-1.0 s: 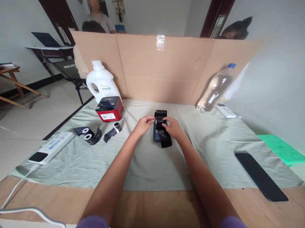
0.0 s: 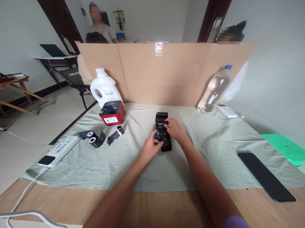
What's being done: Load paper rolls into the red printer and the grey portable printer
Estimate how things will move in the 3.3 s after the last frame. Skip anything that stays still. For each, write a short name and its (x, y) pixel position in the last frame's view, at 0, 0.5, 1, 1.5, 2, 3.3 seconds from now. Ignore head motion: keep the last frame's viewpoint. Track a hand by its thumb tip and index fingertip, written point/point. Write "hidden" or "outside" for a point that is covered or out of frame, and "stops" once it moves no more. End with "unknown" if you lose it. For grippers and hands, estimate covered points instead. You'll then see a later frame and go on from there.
grey portable printer: (162, 132) (162, 132) (161, 133) (162, 135) (162, 134) (216, 121)
left hand: (163, 142)/(157, 130) (164, 142)/(159, 132) (162, 144)/(164, 143) (161, 145)/(163, 145) (155, 137)/(154, 133) (212, 121)/(210, 119)
right hand: (166, 125)/(164, 122) (165, 125)/(163, 124) (165, 120)/(165, 118) (163, 129)/(163, 123) (163, 128)/(165, 125) (224, 118)/(216, 119)

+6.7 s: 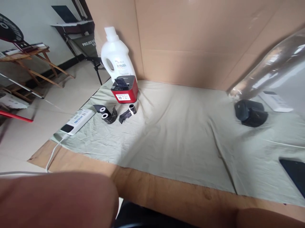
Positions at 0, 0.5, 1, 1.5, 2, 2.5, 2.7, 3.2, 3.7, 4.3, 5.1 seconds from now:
red printer with black lid: (125, 90) (125, 90) (126, 89) (136, 74) (175, 109) (177, 111) stops

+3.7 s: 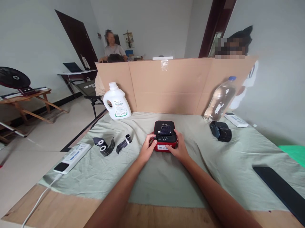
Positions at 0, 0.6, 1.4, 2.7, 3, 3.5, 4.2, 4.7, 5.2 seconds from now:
black paper roll with long straight tail: hidden hidden hidden (112, 136) (119, 140) (120, 139) stops
thick black paper roll: (104, 149) (104, 149) (104, 149) (104, 149) (104, 149) (104, 149) (153, 130) (164, 131) (165, 132)
left hand: (156, 140)/(156, 137) (155, 139)/(156, 137) (155, 140)/(156, 135) (155, 140)/(156, 134) (156, 139)/(156, 134) (155, 140)/(156, 134) (155, 141)/(154, 136) (160, 146)/(163, 141) (160, 143)/(162, 140)
right hand: (167, 144)/(174, 130) (167, 145)/(176, 128) (167, 131)/(162, 132) (116, 138)/(112, 136) (123, 142)/(119, 138) (100, 154)/(101, 151) (152, 131)/(155, 127) (167, 131)/(164, 128) (166, 126)/(166, 128)

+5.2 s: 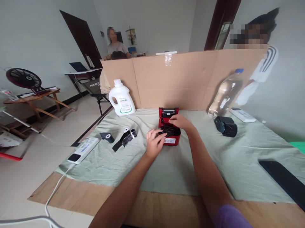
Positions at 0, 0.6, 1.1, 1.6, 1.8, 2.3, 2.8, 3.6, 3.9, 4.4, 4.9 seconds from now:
grey portable printer: (225, 126) (225, 126) (225, 126) (225, 126) (225, 126) (225, 126) (225, 126) (224, 125) (219, 126) (169, 133) (170, 133)
red printer with black lid: (169, 130) (169, 130) (169, 131) (169, 131) (168, 130) (129, 112) (127, 115) stops
left hand: (164, 137)/(167, 134) (164, 143)/(168, 141) (161, 135)/(160, 125) (161, 135)/(159, 126) (159, 133)/(161, 126) (121, 114)/(121, 115) (118, 116)/(119, 115) (166, 158)/(169, 147) (166, 159)/(169, 147) (167, 162)/(169, 150) (156, 139)/(157, 137)
right hand: (170, 121)/(170, 123) (179, 122)/(178, 116) (178, 126)/(179, 117) (177, 135)/(177, 125) (173, 143)/(173, 126) (132, 119)/(132, 106) unknown

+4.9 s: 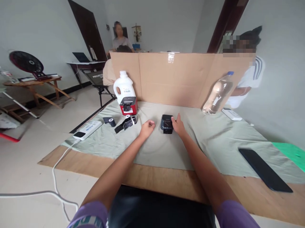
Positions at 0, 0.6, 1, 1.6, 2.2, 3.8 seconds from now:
left hand: (154, 126)/(155, 125) (161, 122)/(160, 122) (162, 122)/(160, 123) (162, 120)/(161, 122) (162, 118)/(164, 114) (163, 127)/(162, 123)
right hand: (172, 118)/(178, 114) (177, 119)/(180, 117) (177, 119)/(179, 117) (177, 119)/(178, 118) (177, 120)/(176, 119) (167, 121)/(169, 120)

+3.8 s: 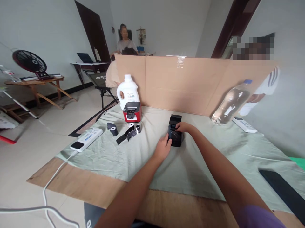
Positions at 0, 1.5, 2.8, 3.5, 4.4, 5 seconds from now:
black paper roll with curled tail: (174, 128) (121, 131) (121, 128) stops
black paper roll with long straight tail: (132, 127) hidden (139, 118) (174, 127) (176, 129) hidden
right hand: (174, 130)/(177, 130) (117, 126)/(120, 123) (141, 118)/(140, 116) (176, 126)/(172, 124) (179, 122)/(178, 119) (177, 130)/(177, 125)

